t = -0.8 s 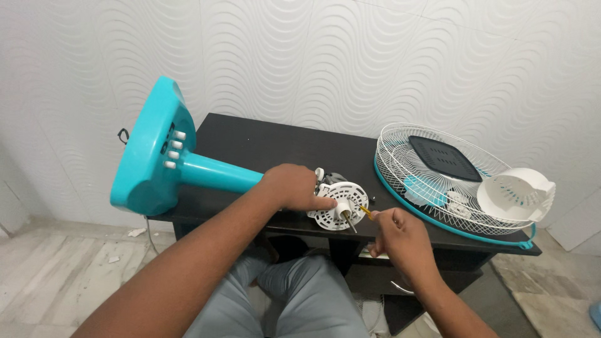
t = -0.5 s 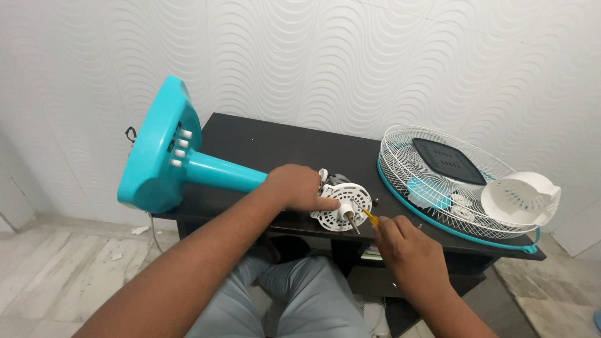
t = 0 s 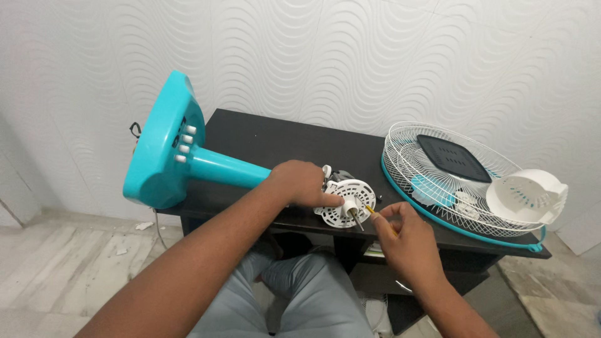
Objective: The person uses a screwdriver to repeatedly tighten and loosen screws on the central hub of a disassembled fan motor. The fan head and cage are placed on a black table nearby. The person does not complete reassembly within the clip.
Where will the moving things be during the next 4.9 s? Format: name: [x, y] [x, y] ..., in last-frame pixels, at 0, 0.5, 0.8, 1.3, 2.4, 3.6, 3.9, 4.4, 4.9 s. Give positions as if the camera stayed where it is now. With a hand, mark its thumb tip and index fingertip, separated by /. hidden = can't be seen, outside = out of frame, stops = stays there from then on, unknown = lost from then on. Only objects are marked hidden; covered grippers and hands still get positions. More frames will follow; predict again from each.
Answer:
right hand: [377, 220]/[384, 222] [378, 208]/[378, 219] [375, 215]/[385, 212] [373, 226]/[379, 219] [380, 208]/[372, 223] [372, 212]/[384, 210] [369, 222]/[372, 208] [373, 211]/[375, 213] [367, 209]/[367, 207]

